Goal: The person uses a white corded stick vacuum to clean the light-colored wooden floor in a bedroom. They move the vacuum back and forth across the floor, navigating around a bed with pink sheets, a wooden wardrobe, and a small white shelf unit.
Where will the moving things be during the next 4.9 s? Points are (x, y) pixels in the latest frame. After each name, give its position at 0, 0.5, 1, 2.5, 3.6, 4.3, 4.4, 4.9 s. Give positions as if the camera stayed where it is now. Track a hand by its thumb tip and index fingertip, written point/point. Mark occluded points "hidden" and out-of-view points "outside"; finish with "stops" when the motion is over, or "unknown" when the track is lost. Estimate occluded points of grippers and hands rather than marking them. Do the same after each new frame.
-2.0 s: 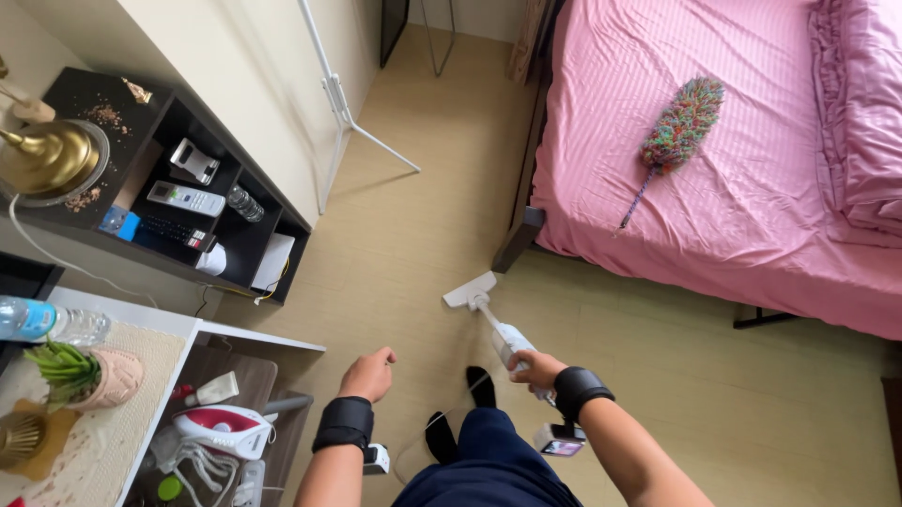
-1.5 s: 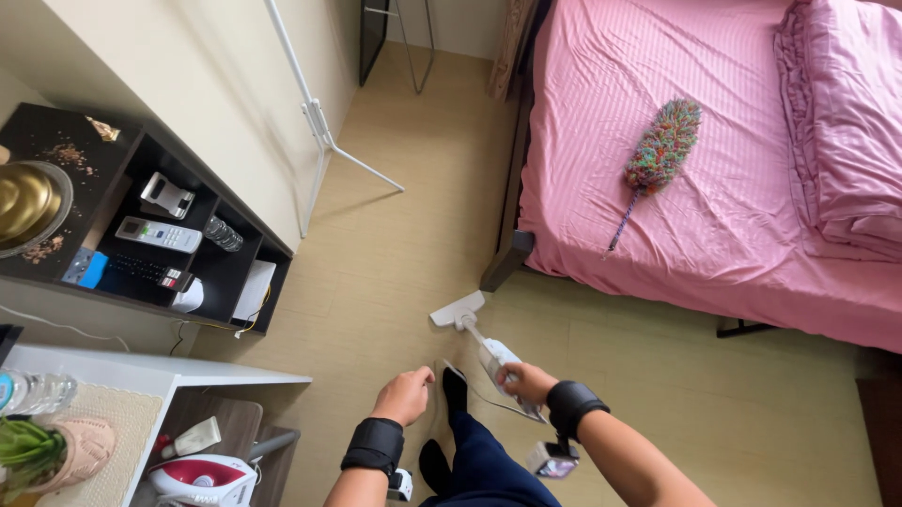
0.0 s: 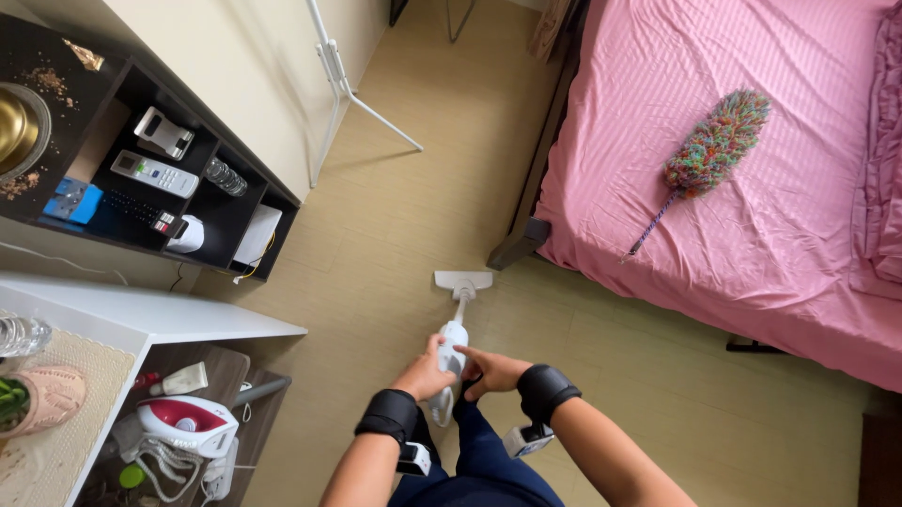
white corded stick vacuum: (454, 337) (396, 353) (412, 277) (372, 199) (327, 279) (304, 274) (300, 268) (298, 316)
left hand: (451, 374)/(439, 335) (362, 390)/(350, 379) (391, 298)/(376, 295) (367, 226)/(364, 214) (319, 328)/(312, 309) (306, 324)/(297, 300) (305, 317)/(297, 296) (295, 367)/(296, 357)
right hand: (469, 398)/(453, 345) (515, 354)/(504, 324) (536, 333)/(528, 305) (515, 227)/(511, 214) (482, 220)/(478, 209) (459, 241)/(454, 228) (464, 245)/(460, 232) (486, 264)/(480, 249)

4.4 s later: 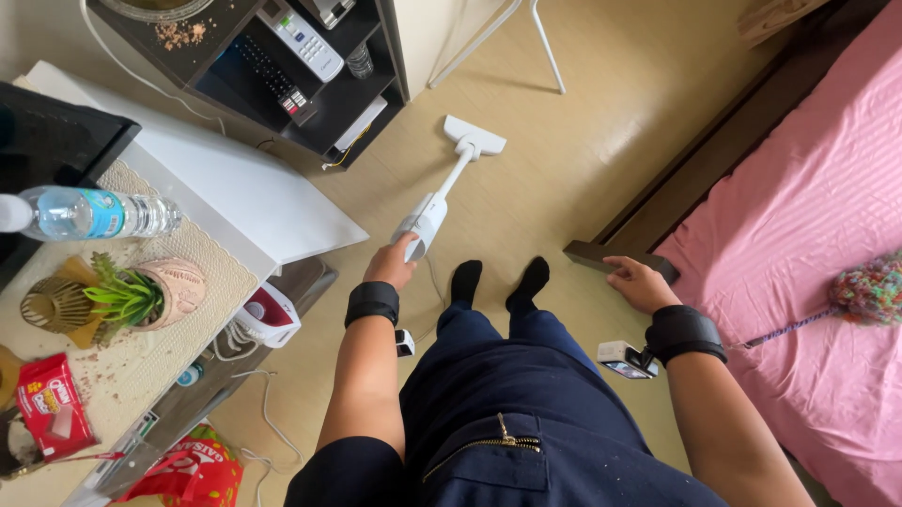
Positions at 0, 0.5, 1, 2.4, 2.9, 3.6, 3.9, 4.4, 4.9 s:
white corded stick vacuum: (431, 210) (407, 258) (415, 309) (353, 420) (320, 504) (344, 500) outside outside outside
left hand: (413, 262)/(414, 237) (381, 307)/(386, 297) (405, 362)/(386, 334) (309, 463)/(316, 431) outside outside outside outside outside
right hand: (607, 280)/(606, 260) (614, 307)/(612, 287) (645, 362)/(641, 339) outside outside outside outside outside outside

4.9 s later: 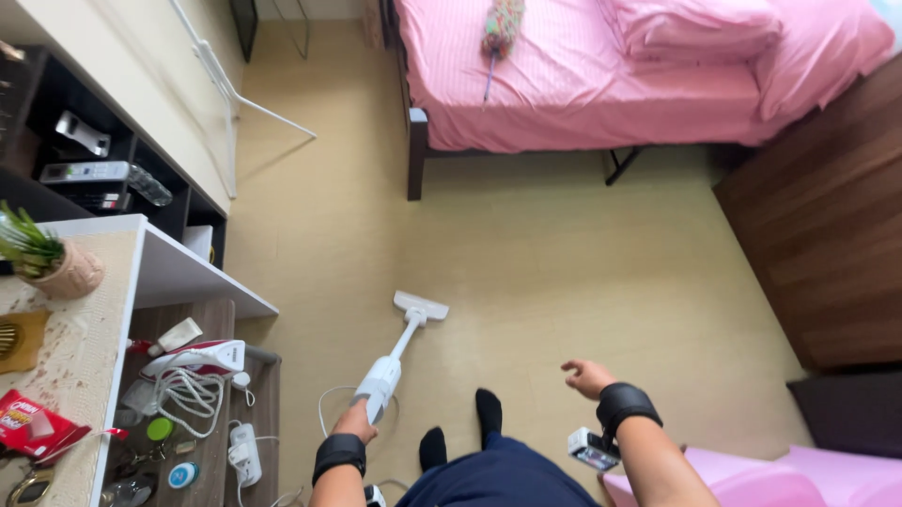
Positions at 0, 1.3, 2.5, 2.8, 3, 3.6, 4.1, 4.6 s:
white corded stick vacuum: (385, 372) (431, 387) (470, 361) (459, 353) (486, 326) (526, 321) (531, 304) (570, 220)
left hand: (374, 428)/(366, 401) (421, 430)/(411, 404) (441, 411)/(441, 378) (423, 402)/(418, 375) (457, 366)/(449, 344) (507, 368)/(497, 347) (513, 340)/(498, 323) (551, 235)/(550, 227)
right hand: (567, 380)/(562, 367) (536, 387)/(526, 375) (598, 362)/(586, 351) (593, 337)/(582, 328) (603, 334)/(592, 324) (684, 314)/(670, 305) (706, 306)/(694, 298) (678, 271)/(667, 266)

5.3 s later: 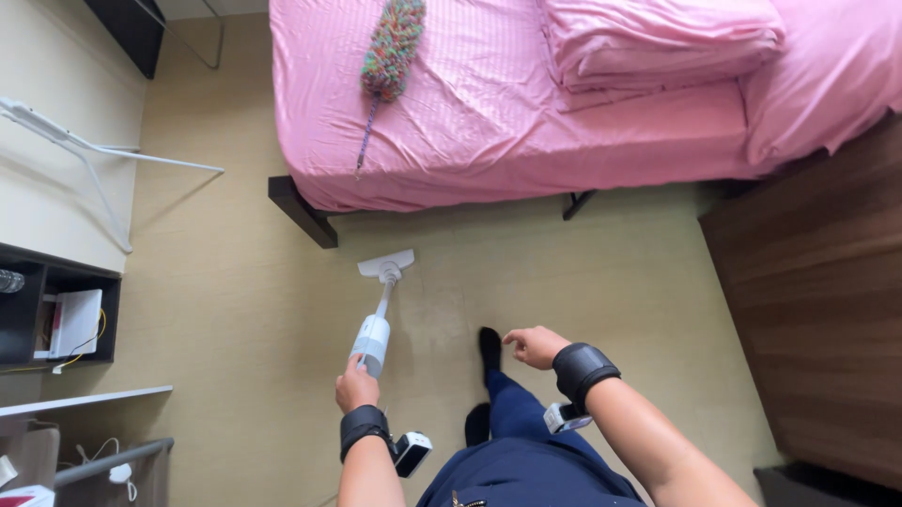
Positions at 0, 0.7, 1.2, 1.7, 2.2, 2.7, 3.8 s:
white corded stick vacuum: (375, 331) (356, 232) (355, 267) (343, 322) (368, 272) (406, 248) hidden
left hand: (362, 365)/(359, 354) (357, 264)/(352, 254) (351, 301)/(334, 291) (311, 362)/(303, 346) (346, 306)/(335, 293) (399, 294)/(392, 271) unknown
right hand: (518, 352)/(506, 342) (473, 251)/(463, 246) (484, 260)/(477, 253) (466, 254)/(466, 251) (475, 226)/(475, 225) (519, 247)/(511, 242) (542, 300)/(533, 291)

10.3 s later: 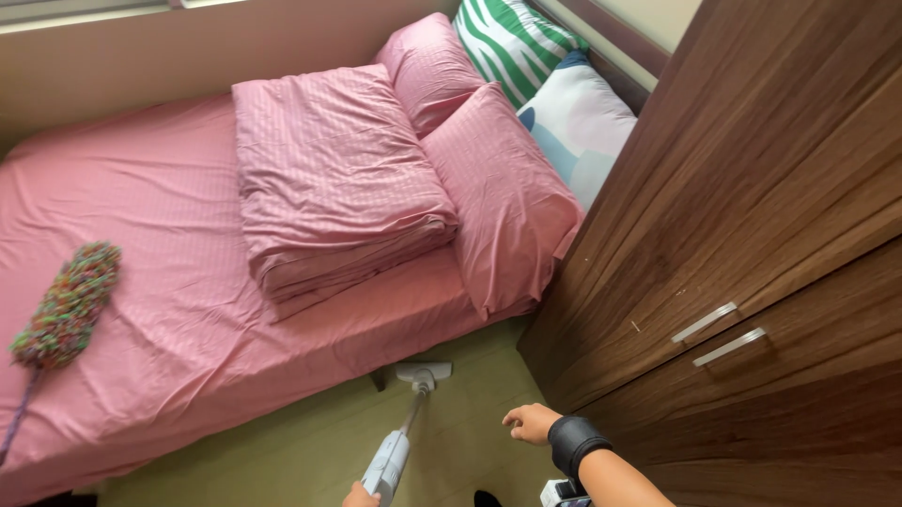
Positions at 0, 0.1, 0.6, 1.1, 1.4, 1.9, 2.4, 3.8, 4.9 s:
white corded stick vacuum: (395, 446) (397, 434) (399, 455) (371, 488) (407, 426) (458, 362) (472, 337) hidden hidden
left hand: (385, 492)/(359, 475) (387, 473)/(364, 459) (398, 506)/(386, 486) outside/(363, 480) (392, 484)/(380, 447) (443, 403)/(436, 388) (469, 367)/(458, 354) unknown
right hand: (515, 433)/(506, 423) (521, 429)/(511, 419) (520, 473)/(512, 460) (495, 492)/(489, 478) (505, 448)/(499, 437) (530, 395)/(523, 390) (534, 388)/(527, 384) (528, 495)/(520, 481) outside/(548, 506)

